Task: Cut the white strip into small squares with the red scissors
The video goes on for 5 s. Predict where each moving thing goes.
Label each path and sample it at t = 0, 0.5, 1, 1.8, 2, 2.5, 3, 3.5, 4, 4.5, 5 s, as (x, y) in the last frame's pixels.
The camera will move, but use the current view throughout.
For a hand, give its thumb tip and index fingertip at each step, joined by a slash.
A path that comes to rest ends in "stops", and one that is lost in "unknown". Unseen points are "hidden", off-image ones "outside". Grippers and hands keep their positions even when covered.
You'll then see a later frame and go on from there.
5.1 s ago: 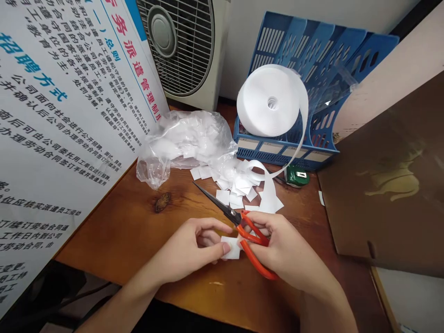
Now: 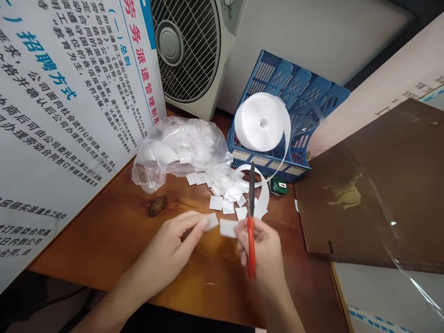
red-handled scissors: (251, 220) (292, 193) (288, 190) (257, 195) (263, 195) (256, 201) (259, 201) (275, 204) (283, 203) (294, 199) (296, 198)
long white strip: (264, 192) (263, 198) (262, 183) (259, 179) (263, 182) (256, 184) (256, 184) (259, 183) (261, 184) stops
small white square template: (210, 222) (250, 244) (239, 199) (235, 211) (237, 215) (236, 210) (236, 206) (237, 205) (237, 200) stops
left hand: (209, 225)/(215, 234) (246, 241)/(250, 243) (244, 199)/(243, 202) (237, 212)/(233, 212) (236, 216)/(234, 216) (236, 212)/(237, 209) (241, 210)/(243, 210) (237, 203)/(238, 205) (237, 203)/(238, 202) (239, 204)/(238, 203) (238, 199)/(237, 197)
right hand: (231, 221)/(236, 228) (277, 192)/(275, 192) (268, 196)/(271, 188) (250, 207)/(250, 202) (252, 206)/(253, 203) (247, 211)/(251, 211) (244, 210)/(246, 202) (257, 198)/(260, 193) (264, 198)/(267, 197) (274, 195)/(276, 199) (274, 197)/(275, 200)

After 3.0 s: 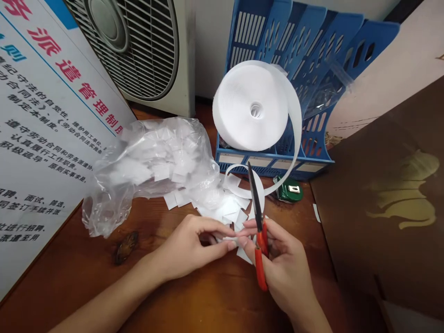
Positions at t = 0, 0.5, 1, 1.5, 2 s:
red-handled scissors: (261, 231) (285, 238) (298, 234) (317, 239) (320, 232)
long white strip: (257, 196) (261, 195) (264, 197) (267, 196) (267, 192)
small white square template: (230, 240) (230, 238) (230, 230) (230, 234) (230, 228)
left hand: (236, 248)/(240, 242) (230, 236)/(232, 237) (230, 236)/(232, 232) (231, 240)/(232, 234) (230, 231)/(231, 224)
right hand: (240, 245)/(242, 233) (256, 231)/(261, 218) (268, 228)/(273, 223) (282, 232)/(285, 232) (283, 230)/(285, 231)

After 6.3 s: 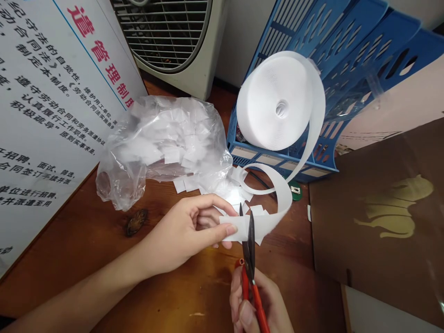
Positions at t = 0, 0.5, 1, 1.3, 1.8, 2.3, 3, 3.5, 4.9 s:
red-handled scissors: hidden hidden hidden (245, 277) (245, 278) (288, 271) (267, 219) (286, 204) (296, 236)
long white strip: (284, 198) (282, 197) (279, 195) (278, 194) (274, 188) (272, 190) (272, 190) (277, 190) (283, 203)
small white square template: (232, 228) (231, 229) (230, 229) (230, 229) (230, 229) (231, 230) (227, 210) (242, 239) (238, 220)
left hand: (239, 229)/(237, 219) (237, 229)/(235, 220) (237, 228)/(234, 220) (237, 228)/(234, 219) (236, 228)/(233, 219) (237, 229)/(233, 221) (225, 209)/(224, 212) (240, 241)/(241, 242) (243, 217)/(242, 209)

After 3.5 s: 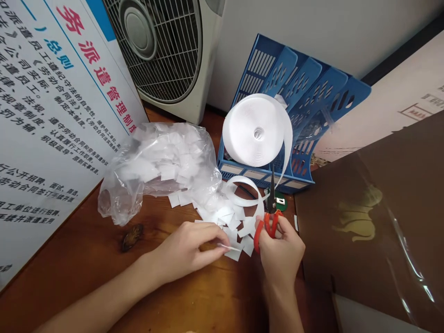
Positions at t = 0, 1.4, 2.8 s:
red-handled scissors: (271, 215) (274, 241) (269, 242)
long white strip: (259, 202) (256, 211) (250, 215)
small white square template: (230, 248) (226, 229) (222, 229)
left hand: (228, 250)/(229, 251) (229, 226)/(230, 220) (225, 226)/(226, 218)
right hand: (259, 221)/(264, 229) (242, 232)/(248, 235) (235, 237)/(232, 232)

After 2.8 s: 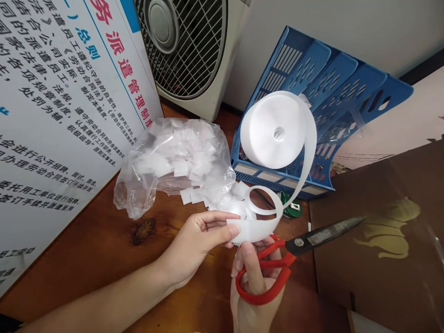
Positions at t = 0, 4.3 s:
long white strip: (273, 220) (261, 200)

